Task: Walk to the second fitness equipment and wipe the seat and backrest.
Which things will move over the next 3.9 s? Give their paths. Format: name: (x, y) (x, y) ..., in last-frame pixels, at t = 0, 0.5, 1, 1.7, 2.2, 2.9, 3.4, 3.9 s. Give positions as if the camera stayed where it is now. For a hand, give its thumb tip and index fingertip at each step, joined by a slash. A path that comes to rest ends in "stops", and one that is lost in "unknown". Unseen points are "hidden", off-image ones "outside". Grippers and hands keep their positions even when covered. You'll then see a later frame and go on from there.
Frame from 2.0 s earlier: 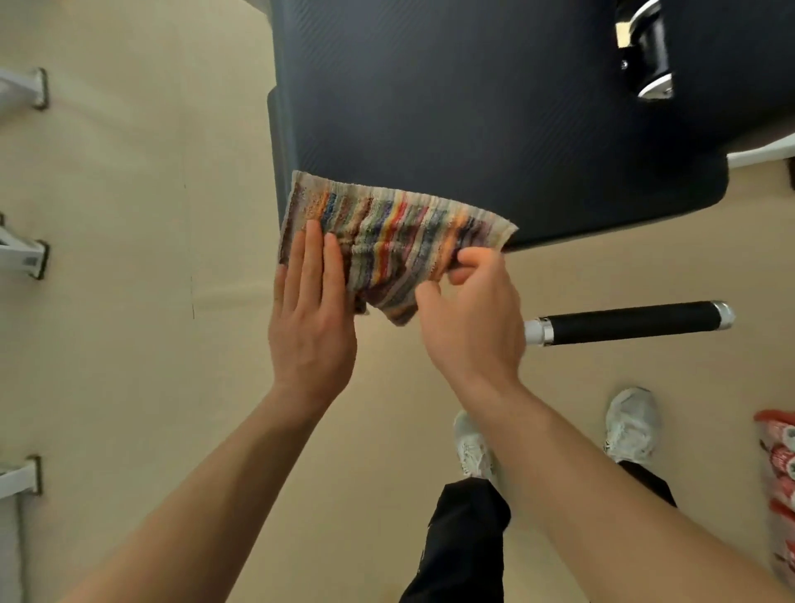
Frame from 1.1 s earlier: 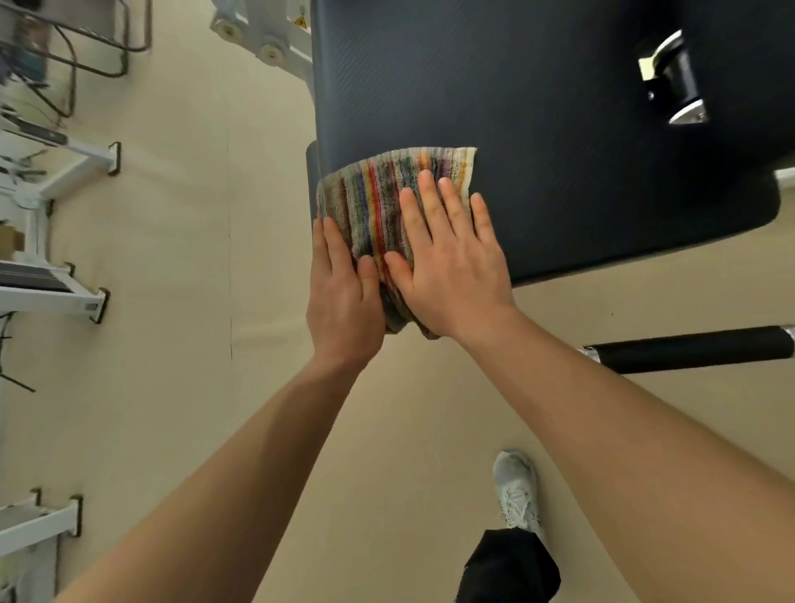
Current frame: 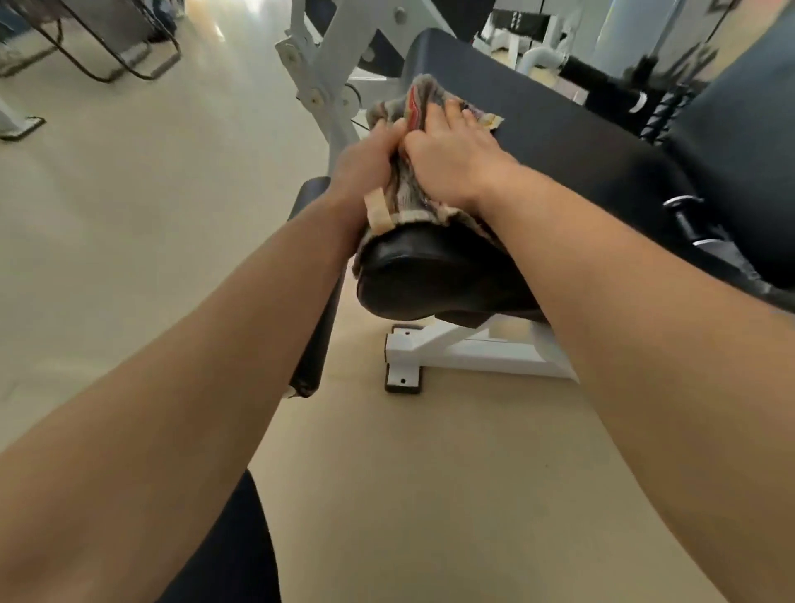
striped multicolored rag: (407, 168) (418, 130) (434, 132) (422, 91) (414, 180) (380, 200) (458, 186) (349, 204)
left hand: (397, 137)/(418, 146) (401, 114)/(412, 115) (407, 99)/(401, 88) (409, 74)/(413, 63) (383, 146)/(382, 125) (372, 243)/(380, 208) (428, 220)/(452, 204) (336, 244)/(348, 257)
right hand: (411, 126)/(431, 125) (401, 108)/(431, 93) (437, 102)/(437, 96) (409, 62)/(416, 44) (388, 151)/(421, 169) (383, 216)/(396, 181) (487, 241)/(504, 200) (352, 234)/(374, 202)

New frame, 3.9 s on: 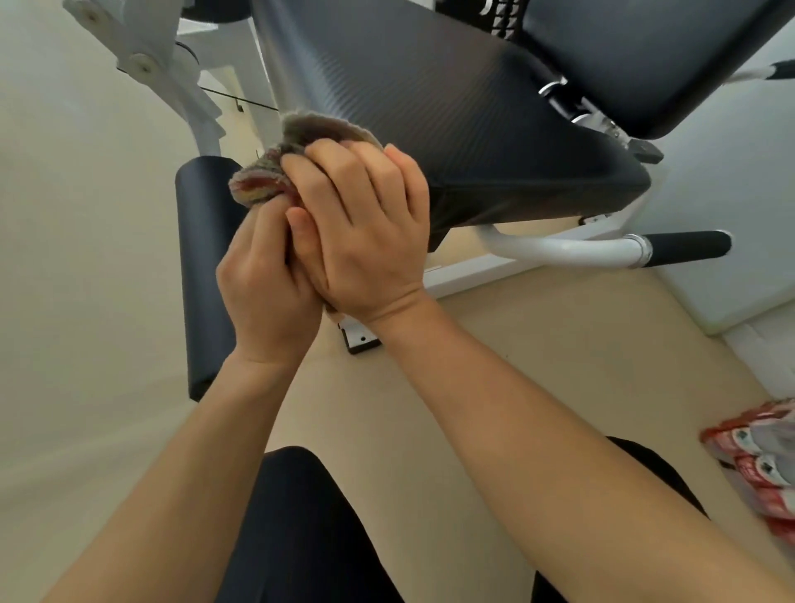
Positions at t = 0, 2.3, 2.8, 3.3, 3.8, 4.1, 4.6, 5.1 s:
striped multicolored rag: (283, 159) hidden hidden (570, 192) (552, 188) (540, 184) (581, 196) (579, 198)

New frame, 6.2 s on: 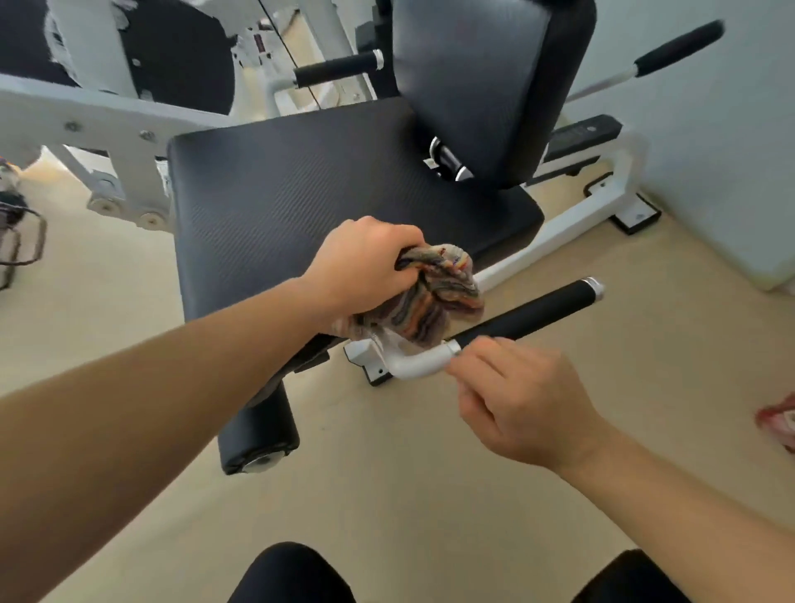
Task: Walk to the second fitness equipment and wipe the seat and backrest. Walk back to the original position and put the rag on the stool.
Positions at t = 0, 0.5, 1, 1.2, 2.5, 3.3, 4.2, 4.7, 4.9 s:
striped multicolored rag: (422, 296) (398, 149) (308, 113) (257, 118) (407, 82) (310, 63) (233, 12) hidden hidden
left hand: (414, 261)/(421, 254) (379, 46)/(417, 113) (289, 87)/(306, 100) (242, 118)/(231, 108) (354, 101)/(353, 112) (272, 61)/(289, 28) (27, 29)/(59, 63) unknown
right hand: (466, 369)/(462, 376) (394, 139)/(420, 117) (304, 102)/(316, 72) (256, 124)/(255, 99) (337, 13)/(334, 20) (306, 39)/(307, 72) outside unknown

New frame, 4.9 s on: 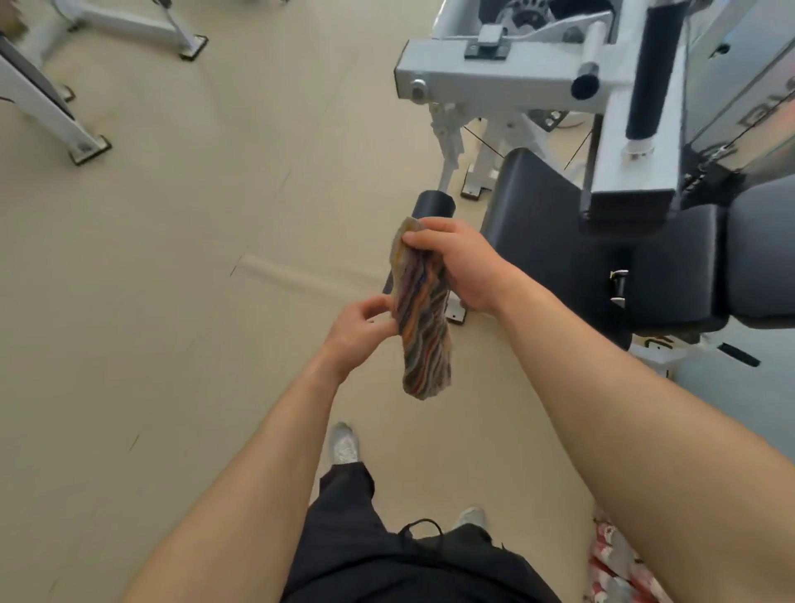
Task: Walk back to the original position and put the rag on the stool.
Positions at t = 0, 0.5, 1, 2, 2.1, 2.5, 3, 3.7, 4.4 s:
striped multicolored rag: (422, 311) (260, 131) outside outside outside outside outside outside outside
left hand: (402, 324)/(410, 317) (212, 136)/(223, 129) outside outside outside outside outside outside outside
right hand: (401, 238)/(399, 251) (292, 80)/(283, 83) outside outside outside outside outside outside outside

